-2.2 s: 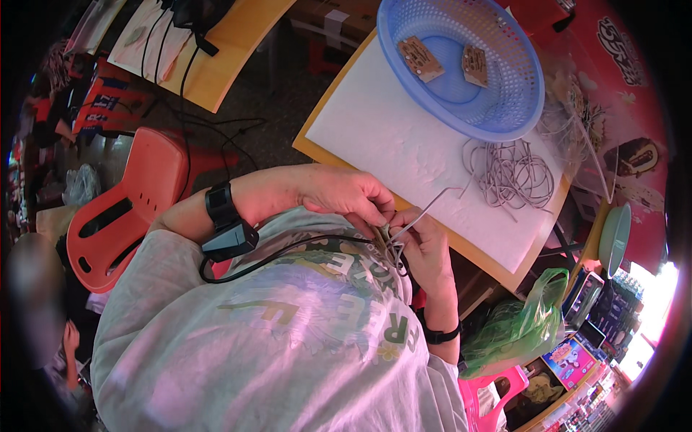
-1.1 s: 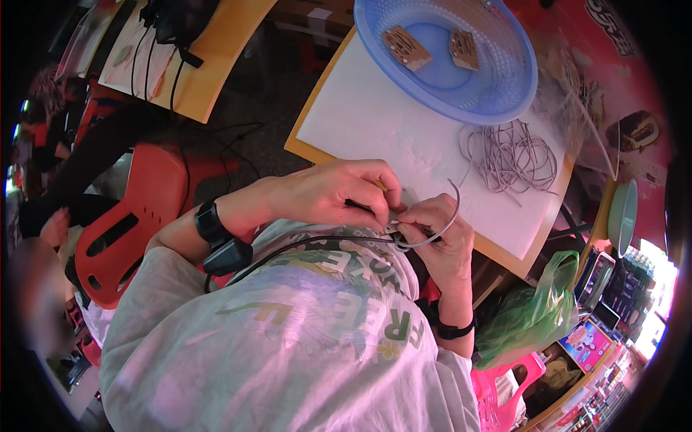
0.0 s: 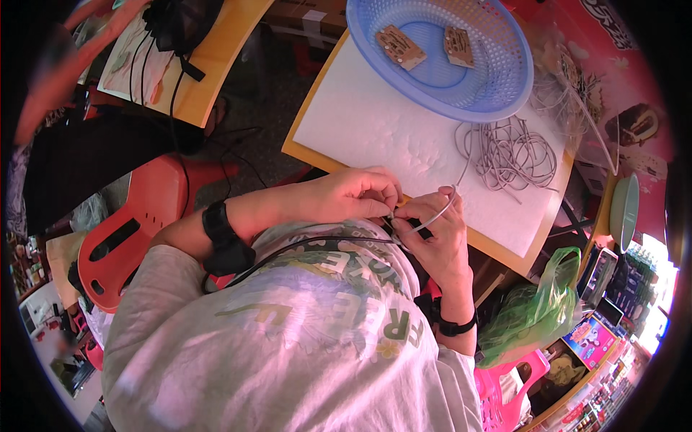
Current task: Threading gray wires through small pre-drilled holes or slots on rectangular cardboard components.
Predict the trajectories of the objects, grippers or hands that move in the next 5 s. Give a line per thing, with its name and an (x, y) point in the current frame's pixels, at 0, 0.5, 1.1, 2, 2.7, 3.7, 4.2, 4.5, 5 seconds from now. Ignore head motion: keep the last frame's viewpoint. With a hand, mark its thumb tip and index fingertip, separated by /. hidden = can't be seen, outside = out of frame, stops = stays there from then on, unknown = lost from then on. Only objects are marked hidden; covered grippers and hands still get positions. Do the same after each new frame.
brown printed cardboard piece: (387, 224) (382, 225) (381, 223) (389, 199) (391, 180) (379, 164) (379, 168) (385, 174) (374, 199)
gray wire: (436, 217) (419, 195) (449, 190) (451, 179) (435, 162) (425, 162) (428, 165) (407, 192) (407, 162)
left hand: (385, 212)/(392, 211) (388, 200)/(392, 205) (383, 197)/(393, 195) (388, 179)/(396, 175) (394, 165)/(403, 161) (393, 167)/(390, 158) (397, 170)/(399, 162) (399, 175)/(400, 169) (380, 173)/(385, 167)
right hand: (398, 221)/(401, 210) (398, 215)/(396, 204) (512, 193)/(513, 186) (506, 213)/(499, 192) (411, 182)/(395, 195) (398, 177)/(405, 182) (396, 180)/(407, 176) (419, 177)/(427, 159) (529, 185)/(522, 171)

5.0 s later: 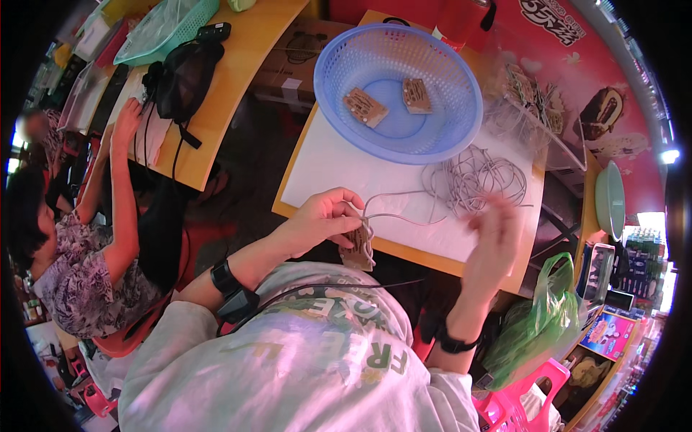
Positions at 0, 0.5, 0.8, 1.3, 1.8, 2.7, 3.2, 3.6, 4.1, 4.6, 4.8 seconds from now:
brown printed cardboard piece: (356, 244) (358, 285) (383, 279) (374, 275) (365, 273) (348, 267) (358, 274) (361, 263) (353, 244) (350, 247) (352, 253)
gray wire: (381, 207) (388, 249) (419, 245) (403, 242) (378, 246) (367, 233) (387, 245) (384, 237) (373, 225) (372, 228) (374, 232)
left hand: (358, 221)/(362, 215) (364, 266)/(373, 268) (388, 260)/(399, 261) (380, 260)/(387, 265) (367, 248)/(379, 250) (354, 251)/(363, 252) (364, 258)/(369, 260) (361, 267)/(372, 256) (359, 254)/(366, 236) (350, 269)/(360, 248) (349, 270)/(361, 252)
right hand: (492, 205)/(484, 194) (397, 233)/(384, 235) (462, 213)/(452, 217) (455, 202)/(444, 204) (378, 231)/(371, 231) (366, 231)/(352, 237) (400, 224)/(393, 223) (393, 220)/(379, 210) (368, 241)/(371, 246) (375, 246)/(378, 251) (388, 229)/(375, 238)

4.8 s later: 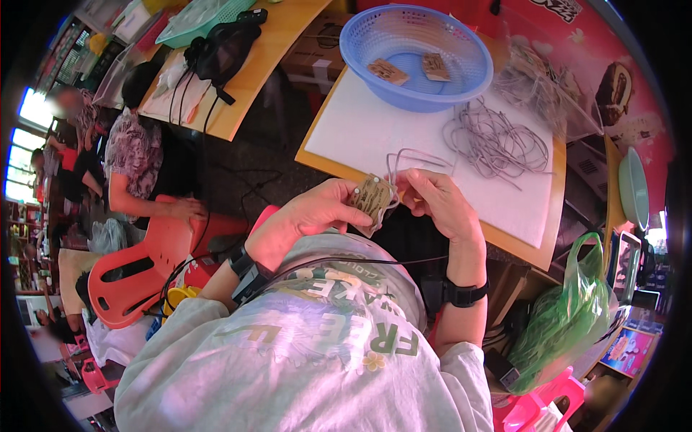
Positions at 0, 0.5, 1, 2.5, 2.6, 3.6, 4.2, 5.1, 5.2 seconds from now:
brown printed cardboard piece: (370, 202) (362, 208) (367, 206) (347, 204) (344, 202) (354, 170) (370, 158) (372, 176) (372, 181)
gray wire: (393, 178) (395, 182) (392, 181) (425, 169) (419, 166) (386, 148) (393, 146) (398, 145) (399, 151)
left hand: (366, 219)/(379, 204) (369, 206)/(377, 211) (371, 199)/(377, 204) (386, 179)/(388, 189) (383, 177)/(384, 186) (373, 135)/(389, 139) (391, 150)/(395, 147) (392, 140)/(398, 145) (393, 140)/(401, 150)
right hand: (406, 170)/(394, 185) (397, 172)/(389, 184) (403, 173)/(397, 179) (526, 150)/(522, 139) (537, 154)/(539, 143) (393, 179)/(392, 172) (397, 147)/(400, 143) (406, 147)/(409, 143) (407, 150)/(408, 145)

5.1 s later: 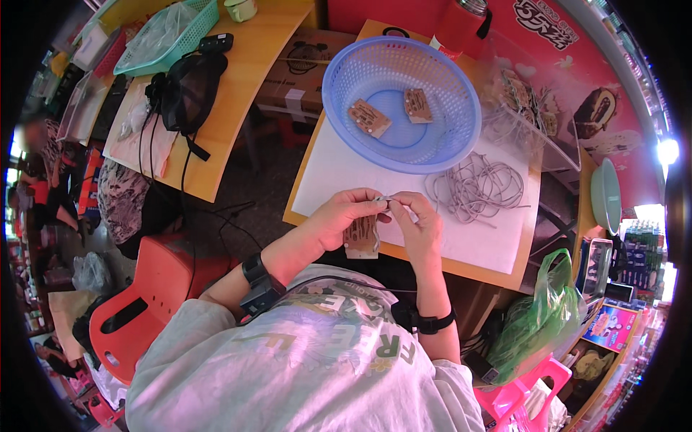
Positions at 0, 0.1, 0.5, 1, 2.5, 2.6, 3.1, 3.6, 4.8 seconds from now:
brown printed cardboard piece: (361, 235) (362, 240) (364, 236) (373, 224) (616, 118) hidden hidden hidden hidden
gray wire: (384, 203) (385, 208) (388, 203) (393, 217) hidden hidden hidden hidden hidden
brown printed cardboard piece: (369, 118) (369, 118) (369, 118) (369, 118) (369, 118) (367, 122) (403, 90) (479, 160) (392, 168)
gray wire: hidden hidden hidden hidden hidden hidden hidden (417, 211) (354, 251)
left hand: (379, 200)/(383, 201) (380, 201)/(387, 206) (381, 198)/(391, 201) (385, 210)/(396, 197) (384, 108)/(392, 93) (357, 115)/(371, 101) (393, 107)/(396, 97) (446, 153)/(479, 157) (380, 149)/(406, 161)
right hand: (392, 205)/(394, 200) (392, 206)/(393, 199) (391, 210)/(395, 199) (402, 211)/(399, 221) (595, 111)/(612, 104) (553, 136)/(570, 120) (522, 163)/(520, 158) (470, 221)/(471, 214) (418, 251)/(421, 248)

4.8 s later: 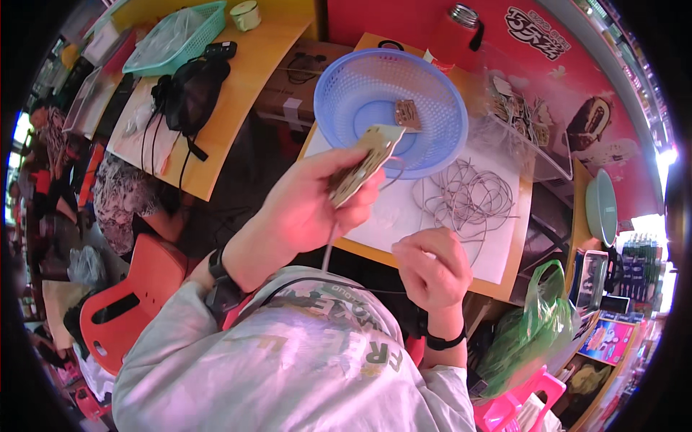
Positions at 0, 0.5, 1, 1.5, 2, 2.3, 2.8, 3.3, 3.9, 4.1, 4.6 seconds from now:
brown printed cardboard piece: (364, 164) (394, 187) (390, 231) (383, 239) (382, 249) (380, 256) (358, 255) (357, 254) (388, 176) (398, 178) (389, 242)
gray wire: (330, 243) (475, 216) (428, 256) (396, 251) (386, 258) (383, 261) (402, 240) (377, 236) (480, 207) (495, 212) (399, 218)
left hand: (356, 148)/(380, 159) (398, 186)/(414, 183) (382, 225)/(391, 222) (366, 249)/(373, 242) (365, 253)/(370, 247) (365, 259)/(373, 256) (373, 246)/(379, 242) (371, 242)/(377, 236) (391, 150)/(406, 139) (408, 157)/(424, 148) (397, 222)/(410, 218)
right hand: (395, 248)/(395, 242) (557, 214)/(548, 209) (420, 215)/(417, 207) (403, 252)/(404, 244) (398, 262)/(395, 250) (395, 264)/(391, 254) (390, 250)/(393, 233) (387, 245)/(385, 234) (581, 285)/(578, 266) (581, 298)/(580, 285) (406, 243)/(409, 224)

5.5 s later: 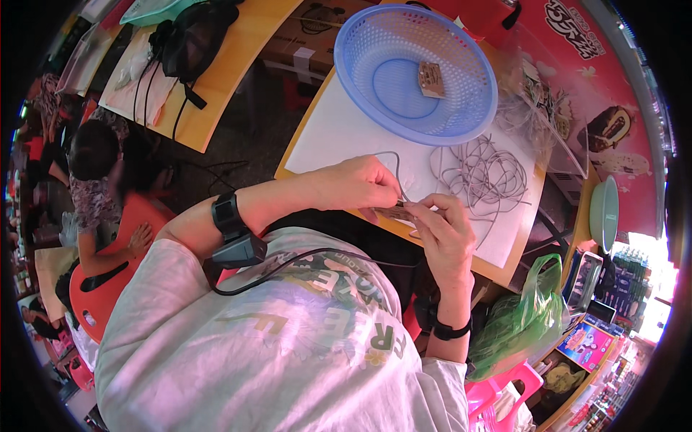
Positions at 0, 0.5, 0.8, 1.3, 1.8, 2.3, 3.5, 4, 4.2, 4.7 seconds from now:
brown printed cardboard piece: (391, 213) (396, 195) (393, 197) (390, 197) (385, 214) (375, 216) (401, 181) (403, 170) (405, 174) (390, 169)
gray wire: (397, 171) (419, 175) (418, 173) (417, 172) (412, 170) (406, 170) (412, 166) (405, 184) (389, 193) (405, 179)
left hand: (396, 199)/(400, 214) (377, 195)/(390, 190) (379, 205)/(382, 201) (379, 207)/(386, 200) (380, 207)/(389, 204) (378, 205)/(387, 204) (382, 175)/(401, 163) (382, 182)/(400, 161) (383, 186)/(403, 167) (373, 185)/(393, 161)
right hand: (413, 217)/(408, 201) (425, 210)/(430, 199) (409, 208)/(411, 200) (402, 214)/(405, 206) (400, 212)/(401, 201) (396, 216)/(393, 201) (397, 200)/(411, 194) (395, 197)/(410, 193) (393, 196)/(406, 192) (388, 192)/(393, 177)

